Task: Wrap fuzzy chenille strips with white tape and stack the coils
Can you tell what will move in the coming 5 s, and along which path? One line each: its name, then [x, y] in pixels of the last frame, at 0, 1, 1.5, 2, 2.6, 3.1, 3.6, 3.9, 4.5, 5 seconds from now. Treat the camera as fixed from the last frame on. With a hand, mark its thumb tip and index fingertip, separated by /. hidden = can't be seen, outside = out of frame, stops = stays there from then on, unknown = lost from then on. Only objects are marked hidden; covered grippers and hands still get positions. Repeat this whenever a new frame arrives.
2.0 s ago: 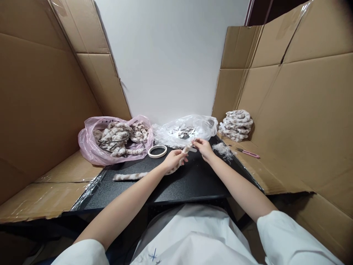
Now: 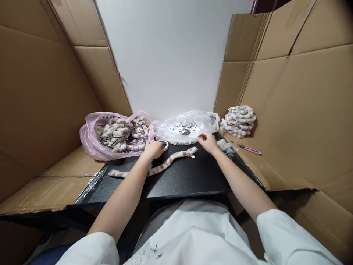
roll of white tape: [162, 146] [176, 139] [176, 139] [173, 137] [177, 138] [172, 132] [174, 136] [174, 137] [174, 139] [172, 135]
piece of white tape: hidden hidden hidden hidden hidden hidden hidden hidden [182, 159] [216, 165]
left hand: [164, 150]/[162, 152] [180, 148]/[183, 145] [181, 148]/[184, 146] [178, 146]/[182, 141] [180, 146]/[175, 150] [174, 142]/[171, 145] [175, 141]/[169, 147] [177, 143]/[174, 147] [178, 141]/[174, 147] [172, 136]/[168, 140]
right hand: [196, 139]/[197, 139] [184, 143]/[185, 144] [184, 143]/[185, 144] [184, 143]/[186, 143] [185, 147]/[189, 149] [195, 148]/[198, 152] [214, 144]/[218, 147] [205, 130]/[211, 125] [182, 141]/[185, 143] [197, 145]/[199, 147]

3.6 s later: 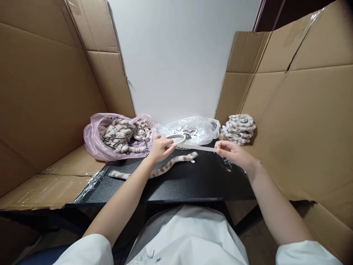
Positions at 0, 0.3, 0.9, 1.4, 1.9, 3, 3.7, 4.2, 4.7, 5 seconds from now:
fuzzy white and brown chenille strip: [159, 172] [159, 172] [159, 172] [159, 172] [159, 172] [169, 173] stops
roll of white tape: [176, 140] [176, 141] [176, 143] [175, 139] [165, 150] stops
piece of white tape: hidden hidden [182, 163] [216, 171] [216, 135] [209, 140] [209, 139] [207, 139] [203, 139] [203, 139]
left hand: [176, 144]/[170, 151] [179, 147]/[175, 150] [180, 145]/[176, 151] [174, 140]/[170, 144] [173, 154]/[169, 154] [191, 160]/[188, 159] [191, 158]/[188, 162] [193, 157]/[187, 163] [192, 158]/[190, 165] [193, 160]/[189, 166]
right hand: [215, 150]/[219, 153] [207, 136]/[212, 131] [183, 145]/[186, 148] [199, 150]/[200, 152] [203, 150]/[213, 131] [194, 153]/[206, 136] [194, 153]/[206, 137] [191, 157]/[204, 135] [190, 157]/[201, 136] [190, 157]/[199, 137]

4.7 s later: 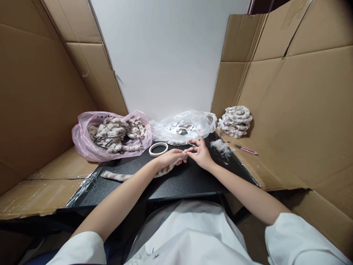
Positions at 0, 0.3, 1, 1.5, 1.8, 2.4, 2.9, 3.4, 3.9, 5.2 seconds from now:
fuzzy white and brown chenille strip: [162, 172] [163, 171] [159, 172] [162, 172] [162, 172] [163, 173] [163, 173] [163, 174] [164, 173] [126, 177]
piece of white tape: [199, 134] [198, 133] [202, 169] [189, 164] [191, 164] [191, 164] [189, 163] [189, 162] [189, 162] [181, 169]
left hand: [188, 153]/[187, 161] [189, 156]/[186, 162] [184, 150]/[183, 153] [187, 151]/[188, 154] [186, 149]/[187, 154] [187, 150]/[190, 151] [187, 150]/[188, 156] [188, 150]/[189, 153] unknown
right hand: [186, 152]/[197, 130] [186, 153]/[195, 132] [195, 150]/[195, 155] [183, 151]/[186, 157] [184, 152]/[187, 157] [184, 151]/[187, 157] [184, 150]/[185, 157] [185, 151]/[185, 156] [185, 151]/[185, 155] [184, 147]/[187, 151]

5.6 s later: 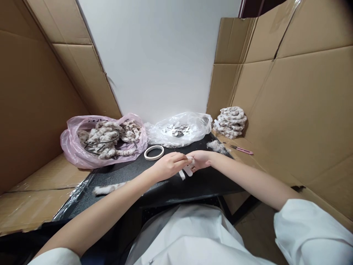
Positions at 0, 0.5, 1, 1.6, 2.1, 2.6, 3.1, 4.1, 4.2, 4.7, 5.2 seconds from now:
fuzzy white and brown chenille strip: [121, 185] [129, 183] [130, 182] [130, 183] [128, 183] [129, 184] [156, 179] [152, 179] [152, 179] [149, 182] [121, 189]
piece of white tape: [185, 172] [185, 164] [184, 160] [182, 162] [181, 155] [179, 155] [178, 153] [176, 169] [175, 165] [177, 171] [178, 169]
left hand: [187, 165]/[191, 163] [182, 158]/[185, 159] [178, 152]/[180, 154] [180, 154]/[179, 156] [176, 153]/[173, 156] [180, 155]/[181, 156] [178, 154]/[180, 152] [178, 157]/[178, 153] [177, 156]/[178, 154] [177, 163]/[178, 161] [175, 163]/[178, 162]
right hand: [183, 162]/[184, 163] [178, 147]/[180, 150] [178, 146]/[179, 150] [180, 149]/[181, 152] [178, 153]/[180, 154] [179, 156]/[179, 159] [178, 157]/[179, 159] [182, 158]/[178, 156] [181, 157]/[177, 157] [180, 160]/[177, 161] [178, 160]/[178, 161]

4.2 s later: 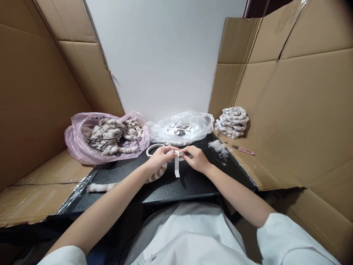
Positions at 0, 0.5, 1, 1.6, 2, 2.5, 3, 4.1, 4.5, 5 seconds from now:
fuzzy white and brown chenille strip: [154, 177] [151, 179] [123, 185] [129, 180] [128, 180] [133, 179] [133, 178] [131, 179] [154, 177] [151, 176]
piece of white tape: [177, 163] [178, 170] [179, 167] [181, 159] [180, 155] [187, 163] [180, 150] [178, 158] stops
left hand: [179, 154]/[180, 152] [179, 161]/[179, 159] [177, 161]/[179, 161] [178, 154]/[179, 157] [177, 151]/[178, 151] [183, 163]/[183, 164] [184, 162]/[181, 163] [182, 161]/[180, 160] [180, 158]/[178, 163] [178, 155]/[172, 161]
right hand: [183, 155]/[179, 155] [182, 158]/[179, 160] [180, 158]/[180, 160] [185, 147]/[184, 149] [186, 147]/[183, 153] [179, 157]/[181, 158] [180, 154]/[181, 156] [179, 161]/[179, 163] [178, 161]/[178, 163] [181, 161]/[176, 153]

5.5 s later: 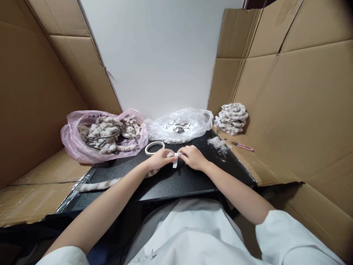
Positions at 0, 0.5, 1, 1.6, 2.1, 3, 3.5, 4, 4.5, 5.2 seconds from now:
fuzzy white and brown chenille strip: [150, 174] [128, 177] [129, 177] [126, 178] [143, 174] [145, 179] [145, 180] [123, 179] [132, 174] [134, 172]
piece of white tape: [175, 160] [177, 159] [178, 154] [178, 153] [173, 156] [175, 159] [174, 164] [177, 155] [179, 153] [180, 154]
left hand: [179, 158]/[171, 162] [179, 158]/[174, 159] [174, 154]/[174, 154] [176, 153]/[175, 151] [170, 149]/[169, 158] [175, 159]/[174, 162] [178, 166]/[173, 169] [176, 155]/[174, 159] [180, 150]/[176, 157] [183, 156]/[180, 158]
right hand: [180, 156]/[177, 156] [181, 153]/[181, 158] [179, 157]/[180, 159] [178, 153]/[179, 159] [178, 154]/[180, 160] [176, 167]/[183, 171] [176, 173]/[182, 176] [178, 163]/[183, 164] [180, 158]/[188, 161] [183, 153]/[191, 156]

